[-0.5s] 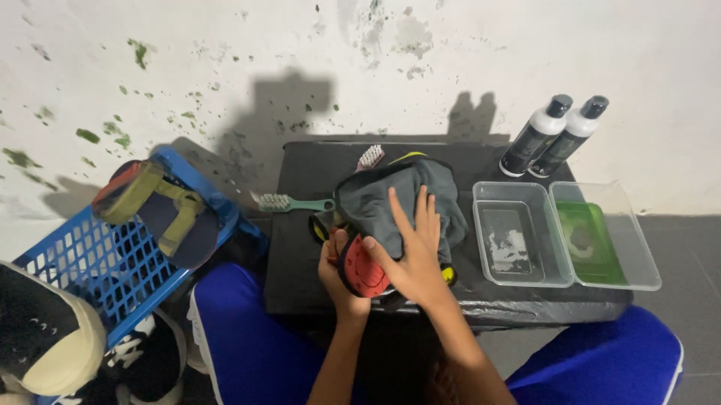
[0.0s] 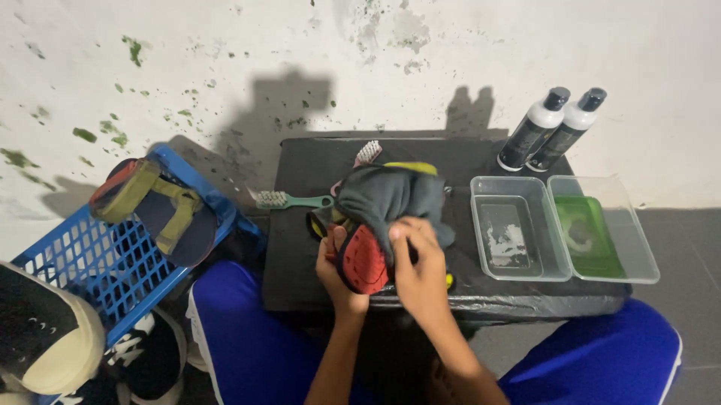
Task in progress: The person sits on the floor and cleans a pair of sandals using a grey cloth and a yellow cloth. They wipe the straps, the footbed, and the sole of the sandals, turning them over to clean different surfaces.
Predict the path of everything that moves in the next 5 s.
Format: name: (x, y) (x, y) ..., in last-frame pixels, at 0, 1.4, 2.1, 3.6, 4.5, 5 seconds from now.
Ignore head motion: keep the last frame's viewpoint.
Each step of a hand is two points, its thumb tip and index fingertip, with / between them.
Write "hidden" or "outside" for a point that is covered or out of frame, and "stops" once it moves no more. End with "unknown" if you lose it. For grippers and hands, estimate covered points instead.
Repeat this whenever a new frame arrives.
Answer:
grey and yellow cloth: (392, 202) (380, 223) (399, 216) (409, 214) (415, 214) (370, 222)
red-soled sandal: (366, 254) (358, 253) (371, 248) (374, 239) (376, 233) (352, 264)
left hand: (341, 222)/(343, 247) (336, 235)/(346, 241) (345, 237)/(354, 238) (331, 246)/(327, 263) (337, 224)/(339, 246) (328, 232)/(337, 254)
right hand: (395, 232)/(382, 234) (384, 222)/(393, 216) (408, 211)/(412, 208) (408, 198)/(418, 201) (413, 184)/(425, 176) (351, 230)/(384, 242)

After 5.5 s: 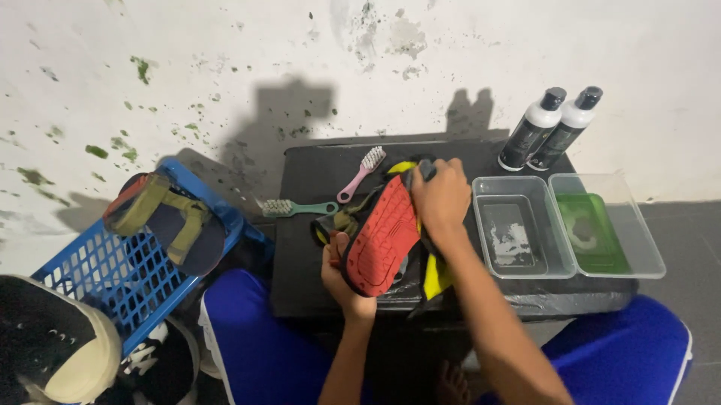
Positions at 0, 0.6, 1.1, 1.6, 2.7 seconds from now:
grey and yellow cloth: (426, 225) (483, 118) (398, 216) (410, 194) (415, 209)
red-soled sandal: (383, 236) (379, 234) (367, 248) (375, 242) (367, 248)
right hand: (419, 167)/(432, 177) (566, 72)/(507, 27) (413, 191)/(424, 171) (414, 209)/(426, 191) (473, 195)/(447, 185)

